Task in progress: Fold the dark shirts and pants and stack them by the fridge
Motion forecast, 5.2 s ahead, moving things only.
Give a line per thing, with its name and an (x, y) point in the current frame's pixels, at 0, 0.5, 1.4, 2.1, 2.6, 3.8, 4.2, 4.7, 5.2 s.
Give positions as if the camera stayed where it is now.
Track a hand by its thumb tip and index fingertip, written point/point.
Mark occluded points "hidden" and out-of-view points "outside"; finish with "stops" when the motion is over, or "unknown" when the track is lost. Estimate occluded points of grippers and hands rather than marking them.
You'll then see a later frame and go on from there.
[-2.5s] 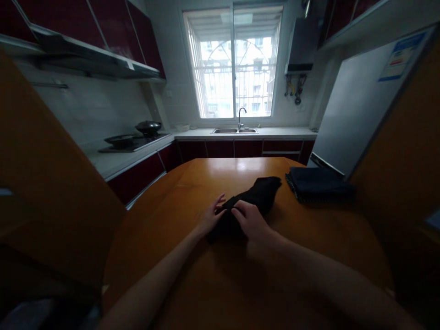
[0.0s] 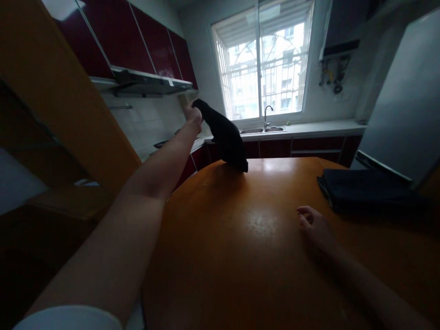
black pants with white side stripes: (239, 211) (217, 188) (182, 203) stops
navy blue pants: (364, 190) (364, 190) (305, 202) (280, 236) (257, 176) (213, 176) stops
plain black shirt: hidden hidden (365, 192) (365, 192) (365, 192) (365, 192) (365, 192) (346, 189) (295, 209)
right hand: (300, 216)/(297, 212) (323, 199)/(322, 195) (277, 223)/(278, 229) (321, 197)/(316, 206) (311, 203)/(309, 211) (301, 209)/(301, 217) (322, 197)/(321, 193) (316, 200)/(314, 202) (266, 240)/(270, 247)

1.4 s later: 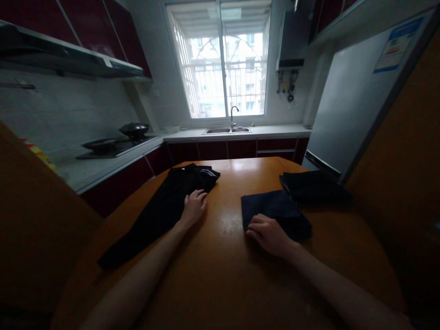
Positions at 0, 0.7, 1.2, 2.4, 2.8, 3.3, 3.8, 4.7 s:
navy blue pants: (275, 213) (251, 249) (224, 185) (167, 191) stops
plain black shirt: (313, 186) (313, 186) (313, 186) (313, 186) (313, 186) (304, 188) (264, 214) (208, 148)
left hand: (206, 200)/(209, 195) (260, 262)/(260, 257) (199, 126)/(201, 127) (216, 191)/(215, 185) (192, 185)/(190, 182) (207, 199)/(207, 189) (241, 234)/(250, 228) (197, 111)/(198, 112)
right hand: (248, 232)/(249, 237) (285, 198)/(281, 205) (277, 204)/(275, 211) (269, 211)/(269, 218) (285, 197)/(284, 193) (280, 201)/(279, 203) (236, 257)/(241, 264) (275, 205)/(271, 212)

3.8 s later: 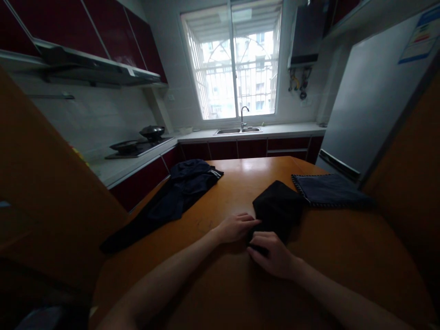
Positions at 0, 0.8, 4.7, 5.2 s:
plain black shirt: (276, 211) (221, 147) (181, 120) (174, 197)
left hand: (253, 230)/(262, 224) (212, 111)/(212, 112) (146, 101)/(157, 113) (142, 212)/(148, 211)
right hand: (250, 250)/(254, 257) (288, 203)/(284, 210) (284, 210)/(281, 213) (283, 211)/(280, 213)

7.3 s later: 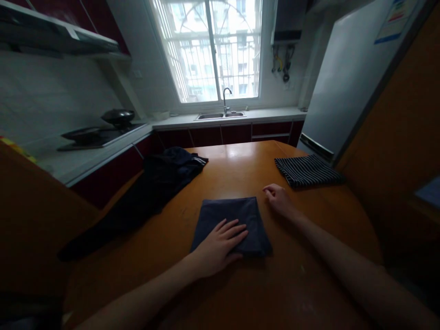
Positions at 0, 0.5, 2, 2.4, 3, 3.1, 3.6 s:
gray-blue shirt with white trim: (232, 225) (210, 210) (234, 206) (232, 248) (241, 222) stops
left hand: (241, 258)/(250, 233) (166, 186)/(174, 182) (190, 203)/(193, 205) (186, 202)/(180, 211) (223, 204)/(228, 193) (230, 201)/(236, 193) (240, 184)/(241, 186)
right hand: (266, 191)/(262, 192) (255, 206)/(251, 203) (272, 233)/(267, 232) (279, 207)/(278, 206) (266, 191)/(263, 190) stops

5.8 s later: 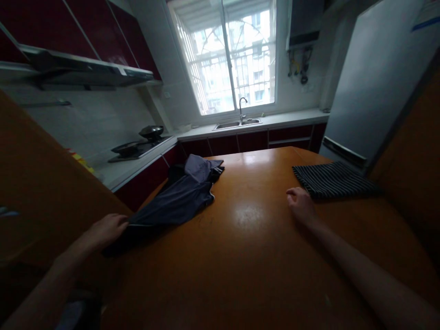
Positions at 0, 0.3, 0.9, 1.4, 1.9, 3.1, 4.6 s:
black and white striped shirt: (333, 180) (334, 180) (265, 230) (295, 244) (302, 214) (259, 235) (282, 240)
left hand: (142, 215)/(135, 215) (212, 209)/(214, 208) (246, 213)/(247, 205) (284, 315)/(293, 314) (264, 230)/(268, 220) (239, 206)/(233, 189) (245, 209)/(244, 203)
right hand: (291, 196)/(287, 194) (324, 188)/(320, 193) (267, 216)/(265, 220) (291, 212)/(292, 198) (335, 189)/(331, 187) (304, 194)/(303, 196) (248, 249)/(241, 249)

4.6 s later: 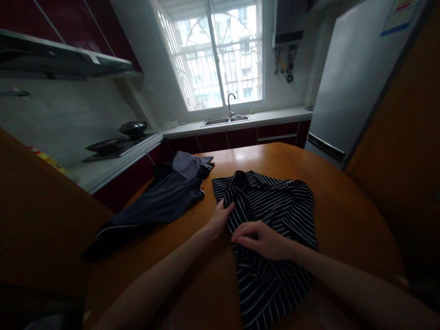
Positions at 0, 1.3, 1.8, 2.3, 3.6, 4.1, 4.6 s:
black and white striped shirt: (272, 229) (204, 113) (157, 170) (153, 189) stops
left hand: (236, 203)/(235, 198) (145, 53)/(160, 59) (74, 180)/(89, 173) (197, 183)/(197, 172) (182, 209)/(190, 195) (225, 217)/(227, 205) (199, 190)/(189, 188)
right hand: (239, 240)/(233, 241) (265, 199)/(262, 205) (259, 203)/(257, 211) (256, 211)/(257, 219) (254, 214)/(254, 221) (257, 208)/(253, 209) (258, 210)/(255, 208)

